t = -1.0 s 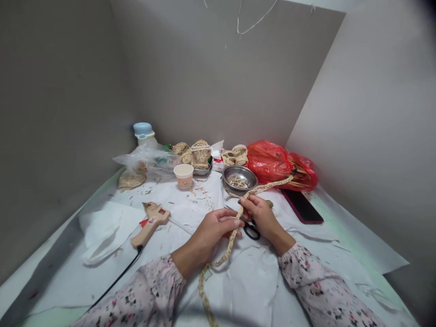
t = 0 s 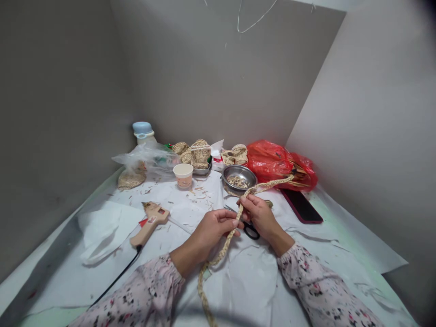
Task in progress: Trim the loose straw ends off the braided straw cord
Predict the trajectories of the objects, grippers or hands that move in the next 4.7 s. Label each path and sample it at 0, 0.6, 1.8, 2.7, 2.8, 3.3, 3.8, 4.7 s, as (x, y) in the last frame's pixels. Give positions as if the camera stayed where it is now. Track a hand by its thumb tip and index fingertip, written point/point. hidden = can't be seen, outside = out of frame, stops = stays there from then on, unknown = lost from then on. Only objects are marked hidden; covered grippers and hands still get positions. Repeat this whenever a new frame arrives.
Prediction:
braided straw cord: (240, 212) (237, 210) (241, 208) (238, 208) (239, 207) (241, 207) (247, 207) (238, 205)
left hand: (241, 223)/(241, 221) (241, 220)/(239, 217) (240, 219)/(240, 219) (239, 216)/(242, 219) (239, 216)/(242, 218) (240, 218)/(240, 218) (246, 226)/(246, 225) (233, 212)/(237, 215)
right hand: (241, 199)/(238, 205) (242, 198)/(243, 205) (243, 196)/(245, 207) (241, 198)/(241, 213) (243, 196)/(242, 208) (248, 192)/(245, 203) (256, 187)/(252, 198) (244, 197)/(244, 206)

